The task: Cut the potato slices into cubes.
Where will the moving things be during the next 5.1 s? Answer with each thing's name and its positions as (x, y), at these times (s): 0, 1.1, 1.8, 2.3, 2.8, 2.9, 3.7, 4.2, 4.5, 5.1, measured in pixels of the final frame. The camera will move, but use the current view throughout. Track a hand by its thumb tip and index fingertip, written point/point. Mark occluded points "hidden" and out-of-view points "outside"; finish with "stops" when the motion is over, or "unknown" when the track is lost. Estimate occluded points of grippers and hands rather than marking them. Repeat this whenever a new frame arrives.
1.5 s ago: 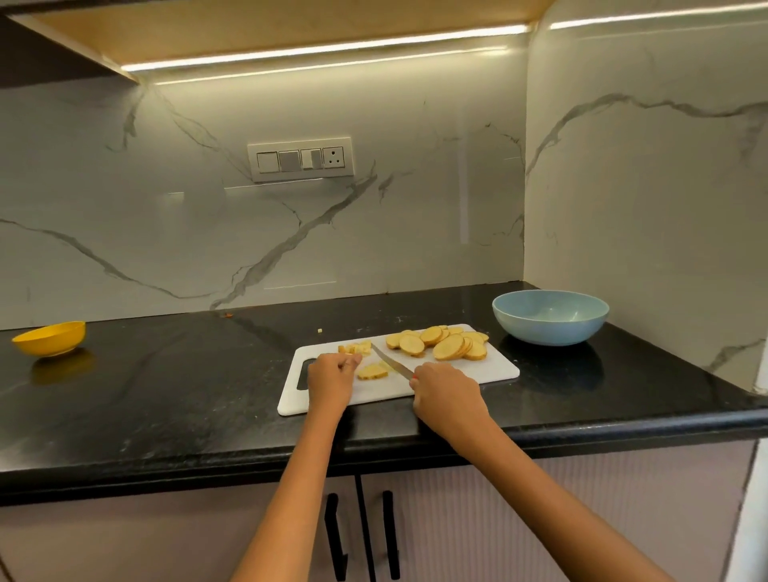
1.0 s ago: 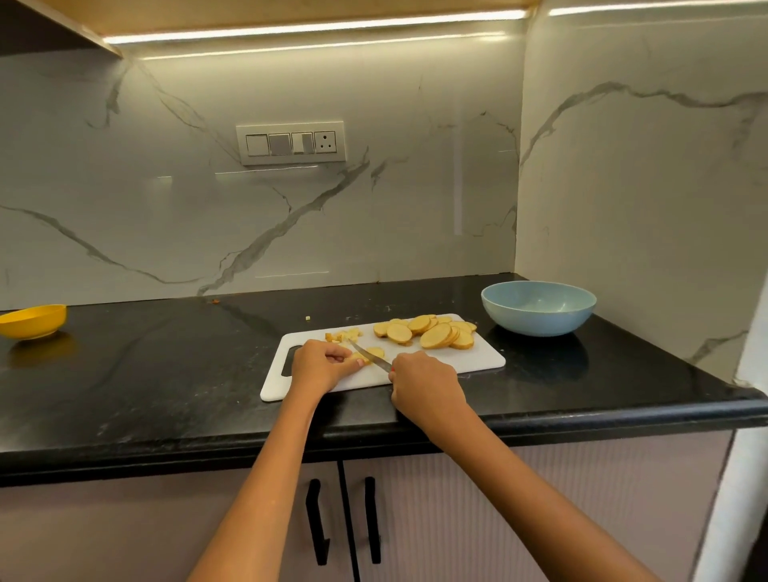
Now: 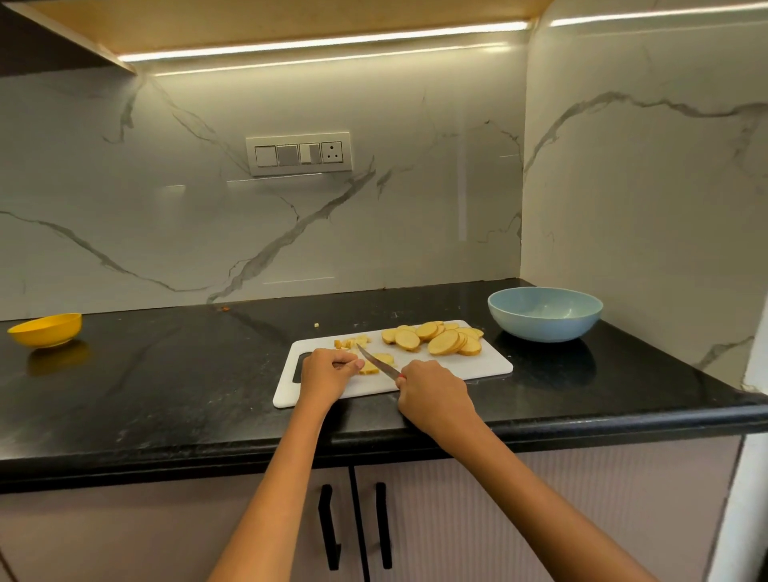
small knife with red handle: (389, 371) (388, 363) (376, 370) (384, 364) (380, 363) (381, 361) (400, 334) (392, 300) (385, 280) (394, 272)
potato slice cut into strips: (376, 364) (371, 365) (375, 362) (374, 364) (374, 364) (374, 364) (374, 364) (374, 364) (376, 357) (359, 350)
left hand: (360, 359)/(355, 355) (353, 357)/(347, 356) (360, 366)/(356, 362) (347, 360)/(348, 362) (363, 349)/(355, 354) (368, 354)/(358, 356) (361, 363)/(363, 354) (344, 352)/(365, 345) (398, 360)/(393, 352) (355, 337)/(356, 326)
right hand: (396, 381)/(401, 382) (398, 376)/(399, 371) (390, 378)/(390, 373) (394, 370)/(398, 378) (389, 367)/(394, 376) (389, 366)/(393, 375) (408, 338)/(404, 334) (401, 308)/(396, 305) (391, 287)/(389, 282) (399, 278)/(397, 273)

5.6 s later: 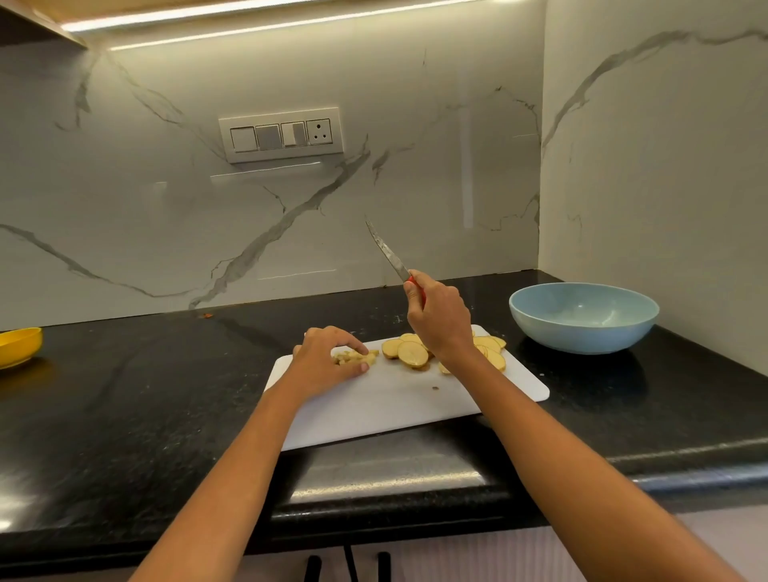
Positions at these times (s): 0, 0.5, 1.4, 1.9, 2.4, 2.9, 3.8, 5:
small knife with red handle: (401, 269) (411, 261) (407, 356) (408, 395) (402, 397) (414, 388) (411, 408) (410, 411)
round potato slice: (413, 354) (412, 353) (381, 390) (381, 391) (386, 393) (386, 389) stops
left hand: (377, 367)/(375, 357) (420, 362)/(413, 324) (392, 394)/(380, 362) (388, 394)/(376, 378) (394, 394)/(382, 379) (389, 394)/(379, 375) (387, 390)/(381, 381) (377, 386)/(375, 388)
right hand: (407, 279)/(406, 273) (418, 272)/(414, 271) (425, 361)/(428, 374) (421, 401)/(422, 400) (416, 417)/(412, 402) (425, 412)/(426, 404) (434, 431)/(427, 414) (423, 424)/(421, 406)

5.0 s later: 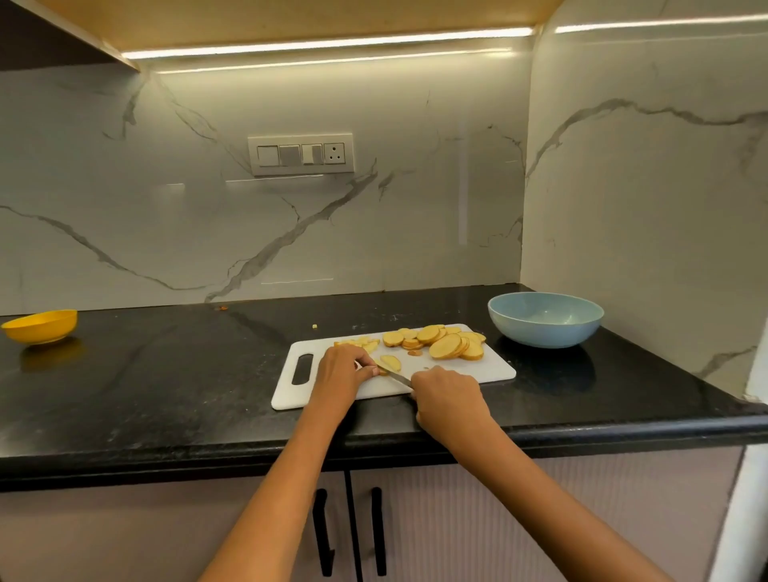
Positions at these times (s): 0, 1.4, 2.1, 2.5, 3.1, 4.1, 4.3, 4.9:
small knife with red handle: (403, 380) (423, 372) (411, 373) (403, 369) (412, 369) (403, 372) (410, 369) (395, 372)
left hand: (377, 364)/(375, 367) (389, 370)/(373, 351) (388, 365)/(381, 351) (387, 365)/(385, 358) (389, 369)/(384, 361) (386, 367)/(382, 359) (383, 365)/(372, 354) (381, 368)/(379, 364)
right hand: (413, 389)/(412, 378) (430, 386)/(432, 380) (411, 386)/(417, 375) (409, 379)/(409, 368) (420, 388)/(421, 377) (414, 382)/(414, 373) (417, 384)/(419, 379) (402, 377)/(403, 372)

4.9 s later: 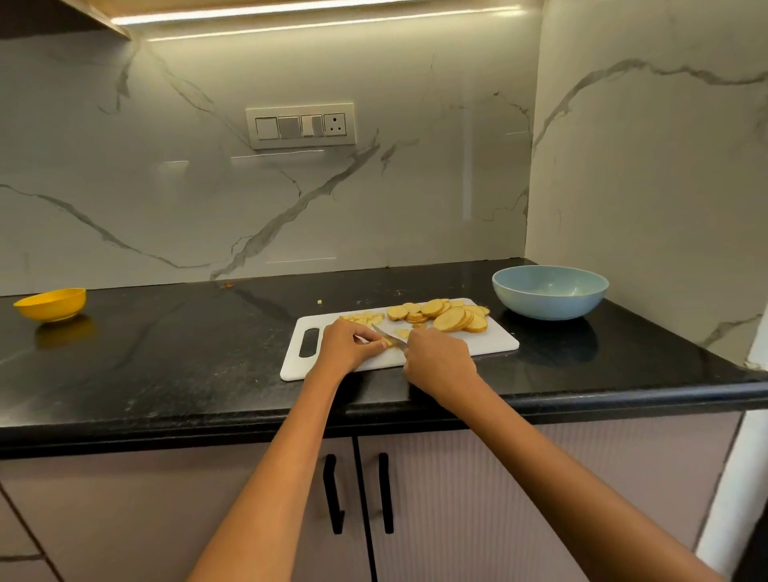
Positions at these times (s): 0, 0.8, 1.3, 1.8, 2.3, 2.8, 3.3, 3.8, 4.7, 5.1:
small knife with red handle: (400, 343) (402, 348) (390, 343) (405, 342) (397, 350) (393, 347) (422, 300) (412, 252) stops
round potato slice: (391, 340) (387, 339) (390, 339) (388, 340) (388, 339) (388, 338) (391, 334) (379, 320) (368, 325) hidden
left hand: (385, 340)/(383, 337) (369, 336)/(370, 330) (381, 341)/(379, 336) (370, 330)/(368, 331) (372, 340)/(368, 337) (374, 340)/(370, 337) (406, 336)/(395, 330) (394, 315)/(387, 315) (355, 300)/(365, 301) (396, 313)/(394, 285)
right hand: (406, 348)/(407, 343) (410, 361)/(414, 357) (400, 349)/(398, 340) (413, 358)/(413, 351) (407, 364)/(409, 357) (407, 357)/(404, 350) (431, 308)/(428, 298) (416, 259)/(416, 247) (426, 259)/(427, 248) (422, 255)/(422, 240)

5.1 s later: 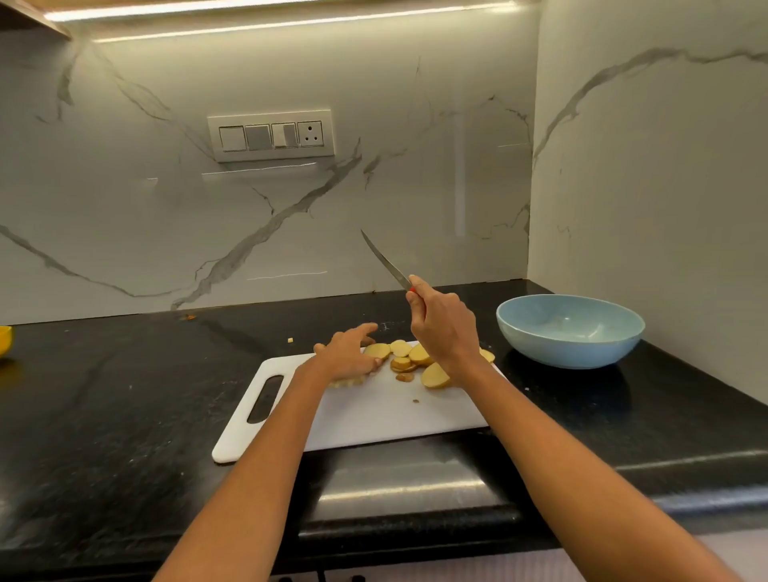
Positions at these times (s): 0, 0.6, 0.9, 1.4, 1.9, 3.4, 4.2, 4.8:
small knife with red handle: (403, 282) (414, 271) (415, 270) (417, 274) (419, 273) (429, 281) (398, 391) (402, 414)
round potato slice: (377, 350) (397, 340) (405, 346) (403, 340) (391, 323) (351, 338) (367, 403) (373, 407)
left hand: (380, 358)/(378, 322) (413, 347)/(398, 326) (422, 358)/(403, 326) (423, 348)/(400, 321) (411, 325)/(385, 306) (366, 334)/(349, 333) (374, 399)/(355, 390) (383, 408)/(370, 391)
right hand: (409, 288)/(410, 269) (418, 277)/(420, 260) (420, 277)/(421, 262) (422, 279)/(423, 266) (427, 278)/(426, 268) (435, 289)/(434, 283) (407, 398)/(405, 385) (407, 431)/(410, 424)

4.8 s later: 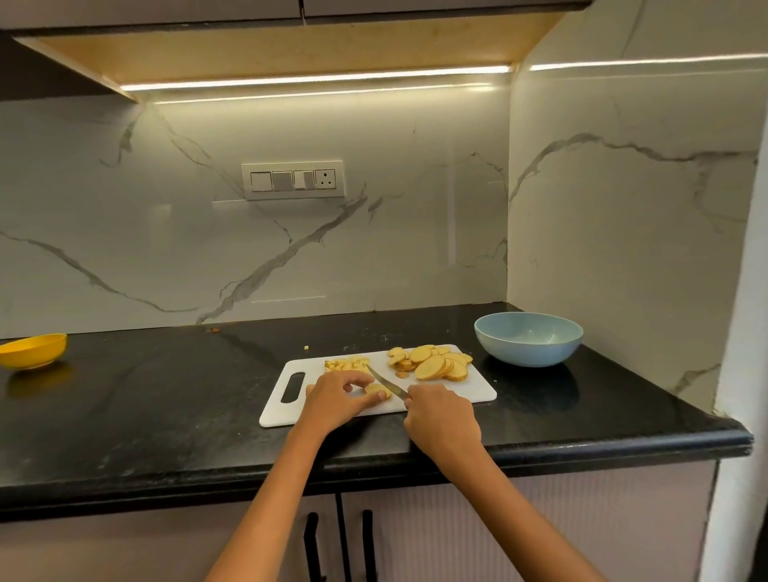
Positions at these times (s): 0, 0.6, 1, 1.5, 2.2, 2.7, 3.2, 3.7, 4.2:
small knife with red handle: (400, 392) (392, 394) (399, 402) (408, 394) (395, 398) (407, 396) (393, 400) (397, 398) (415, 360)
left hand: (386, 390)/(375, 380) (390, 391)/(381, 386) (392, 394)/(384, 388) (380, 386)/(377, 381) (386, 391)/(380, 389) (366, 386)/(372, 381) (377, 394)/(379, 393) (376, 391)/(379, 393) (380, 395)/(404, 384)
right hand: (404, 403)/(406, 401) (400, 404)/(398, 396) (407, 415)/(405, 401) (414, 411)/(416, 403) (403, 413)/(402, 399) (415, 415)/(415, 405) (399, 411)/(401, 400) (404, 409)/(405, 402) (425, 368)/(421, 367)

